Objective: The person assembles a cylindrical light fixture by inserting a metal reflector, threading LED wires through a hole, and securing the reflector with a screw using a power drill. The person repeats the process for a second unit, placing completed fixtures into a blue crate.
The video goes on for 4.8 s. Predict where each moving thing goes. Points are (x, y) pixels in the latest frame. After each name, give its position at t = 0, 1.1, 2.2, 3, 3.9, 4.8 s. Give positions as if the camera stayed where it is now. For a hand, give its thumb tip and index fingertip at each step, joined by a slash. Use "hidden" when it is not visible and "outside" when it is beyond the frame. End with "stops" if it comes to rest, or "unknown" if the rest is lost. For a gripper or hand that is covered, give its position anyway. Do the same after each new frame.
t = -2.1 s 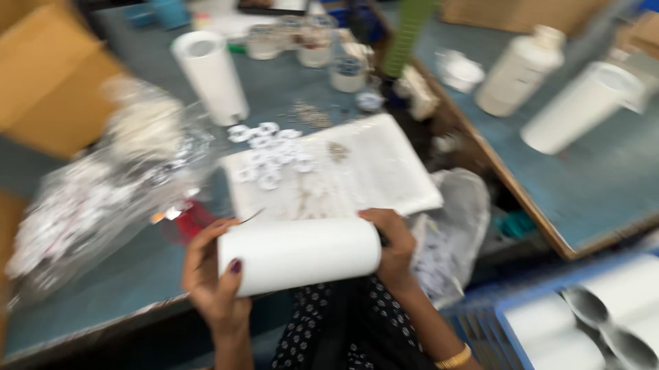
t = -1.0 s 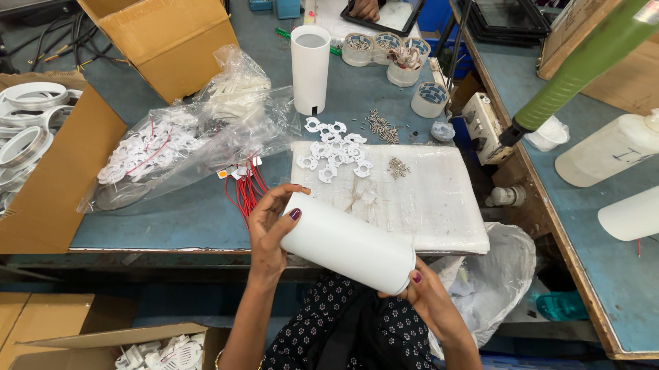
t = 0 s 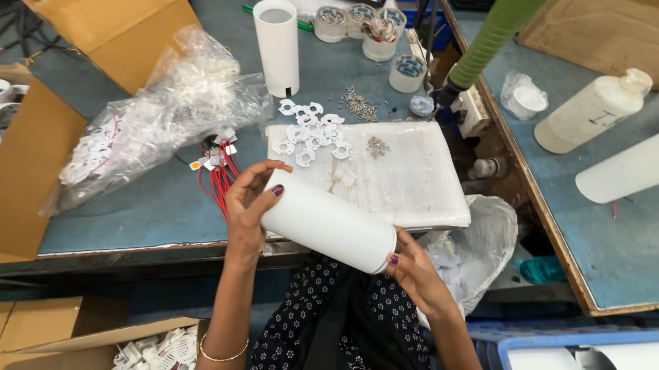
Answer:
white cylindrical lamp housing: (327, 223) (370, 189) (337, 169) (368, 158) (373, 215) (372, 212)
white threaded trim ring: (390, 252) (432, 192) (234, 94) outside hidden hidden
white paper scrap: hidden (376, 190) hidden hidden hidden (499, 194)
left hand: (278, 191)/(282, 165) (326, 173)/(348, 165) (216, 122)/(244, 116) outside (380, 235)/(360, 180) (378, 235)/(356, 179)
right hand: (391, 254)/(380, 229) (447, 208)/(423, 181) (335, 174)/(360, 116) (378, 152)/(377, 143) (383, 243)/(378, 230) (523, 205)/(525, 190)

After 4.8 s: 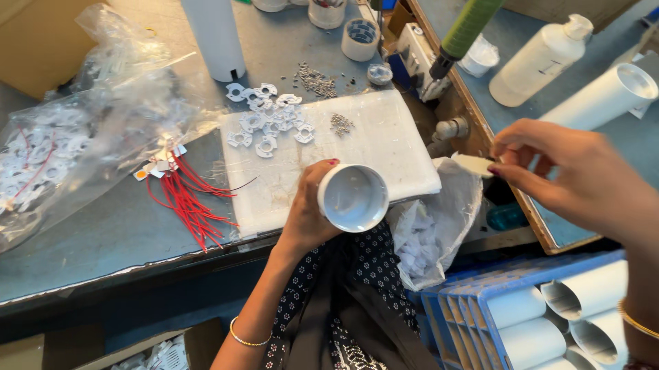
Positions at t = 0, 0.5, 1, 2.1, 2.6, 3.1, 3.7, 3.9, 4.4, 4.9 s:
white cylindrical lamp housing: (350, 198) (355, 196) (353, 196) (406, 204) (420, 205) (435, 195) (391, 170) (366, 148) (355, 153) (358, 161)
white paper scrap: (474, 164) (455, 196) hidden hidden hidden hidden hidden hidden hidden hidden
left hand: (359, 220)/(329, 168) (365, 216)/(335, 164) (353, 214)/(330, 166) (376, 226)/(364, 176) (381, 225)/(372, 176) (392, 219)/(380, 172) (378, 201)/(340, 148) (363, 184)/(320, 137) (361, 192)/(327, 150) (187, 153)/(164, 149)
right hand: (498, 172)/(498, 157) (462, 217)/(455, 206) (457, 198)/(453, 184) (394, 200)/(397, 201) (400, 205)/(400, 196) (400, 195)/(398, 187) (495, 159)/(497, 154) (483, 169)/(476, 170) (455, 173)/(464, 174) (497, 189)/(500, 189)

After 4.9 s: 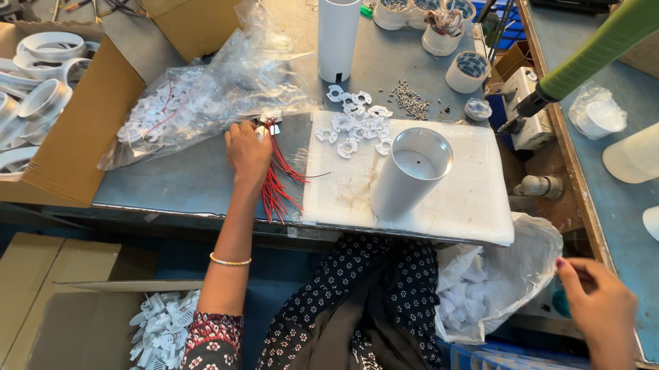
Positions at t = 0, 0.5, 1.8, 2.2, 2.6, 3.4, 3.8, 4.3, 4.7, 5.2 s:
white cylindrical lamp housing: (410, 175) (410, 175) (410, 175) (410, 175) (410, 175) (430, 220) (430, 216) (431, 214) (427, 213) (403, 197)
LED chip with red and black wires: (259, 132) (246, 139) (408, 247) (449, 95) (423, 137) (390, 213) (389, 214) (388, 211) (397, 215) (426, 219)
left hand: (269, 133)/(253, 125) (230, 124)/(233, 118) (307, 238)/(306, 232) (376, 122)/(372, 121) (405, 159)/(403, 160) (413, 190)/(411, 187) (413, 190)/(413, 186) (414, 187)/(415, 183) (411, 190)/(412, 184) (379, 200)/(377, 191)
right hand: (563, 266)/(568, 268) (610, 307)/(619, 305) (478, 267)/(474, 245) (501, 159)/(506, 139) (473, 180)/(475, 160) (446, 209)/(441, 187) (450, 209)/(446, 187) (446, 209)/(443, 188) (433, 204)/(432, 186) (410, 198)/(409, 182)

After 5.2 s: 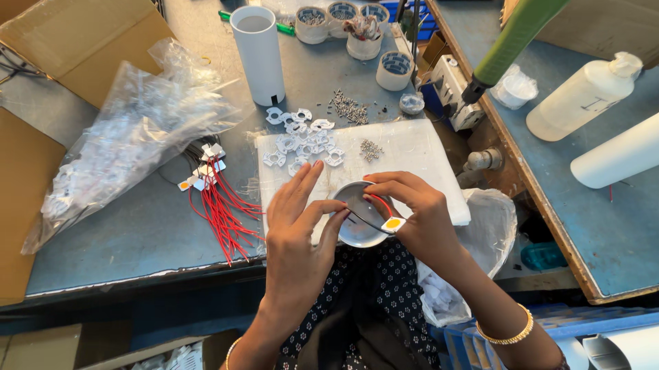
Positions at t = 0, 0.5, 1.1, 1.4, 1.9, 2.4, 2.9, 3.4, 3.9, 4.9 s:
white cylindrical lamp housing: (362, 216) (359, 222) (359, 226) (359, 225) (367, 225) (376, 229) (367, 252) (367, 252) (367, 252) (349, 257)
LED chip with red and black wires: (392, 224) (369, 233) (373, 233) (373, 232) (393, 233) (376, 214) (362, 190) (362, 193) (351, 186) (347, 187)
left hand: (344, 217)/(340, 209) (335, 214)/(334, 206) (339, 211)/(338, 203) (337, 213)/(336, 205) (347, 235)/(344, 228) (353, 234)/(352, 211) (353, 191)/(351, 183) (348, 205)/(344, 200) (339, 204)/(337, 194) (331, 201)/(339, 193)
right hand: (373, 206)/(369, 191) (365, 206)/(361, 196) (367, 208)/(362, 196) (367, 208)/(363, 195) (369, 205)/(367, 192) (379, 196)/(379, 196) (378, 189)/(376, 184) (375, 198)/(376, 192) (363, 202)/(366, 204) (565, 64)/(555, 58)

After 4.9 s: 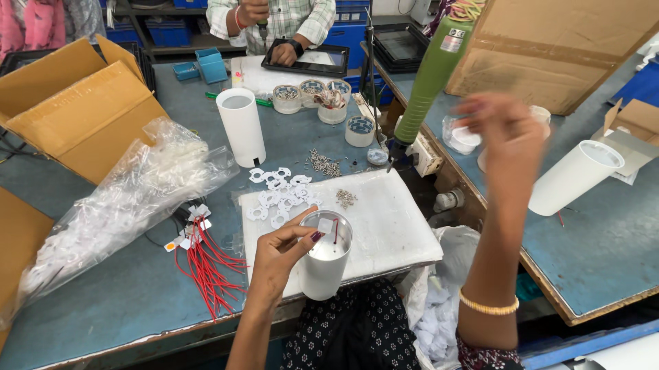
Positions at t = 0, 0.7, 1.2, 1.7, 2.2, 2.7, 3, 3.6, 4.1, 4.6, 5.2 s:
white cylindrical lamp housing: (325, 257) (319, 258) (321, 249) (315, 244) (306, 237) (301, 231) (296, 232) (292, 229) (294, 235) (299, 233) (283, 231)
thin paste applicator stick: hidden hidden hidden hidden (387, 151) (388, 152) (387, 157) (385, 159) (388, 162) (449, 156) (349, 221)
right hand: (477, 114)/(470, 111) (379, 146)/(379, 146) (386, 151)/(382, 152) (390, 155)/(384, 157) (393, 142)/(394, 142) (389, 144)/(390, 148) (390, 149)/(391, 153) (383, 152)/(387, 155) (393, 157)/(392, 157) (464, 161)/(459, 158) (368, 234)/(366, 224)

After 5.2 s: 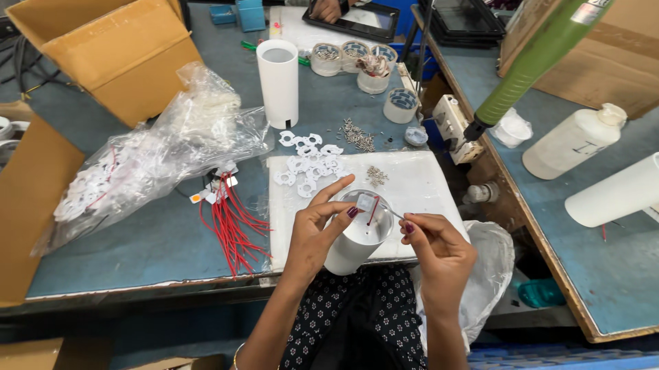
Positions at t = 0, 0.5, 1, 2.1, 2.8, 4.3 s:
thin paste applicator stick: (391, 211) (380, 206) (373, 207) (426, 141) (418, 135) hidden
right hand: (410, 228)/(409, 217) (390, 224)/(394, 214) (382, 229)/(380, 216) (432, 145)/(430, 140) (418, 139)/(419, 134) (417, 231)/(405, 212)

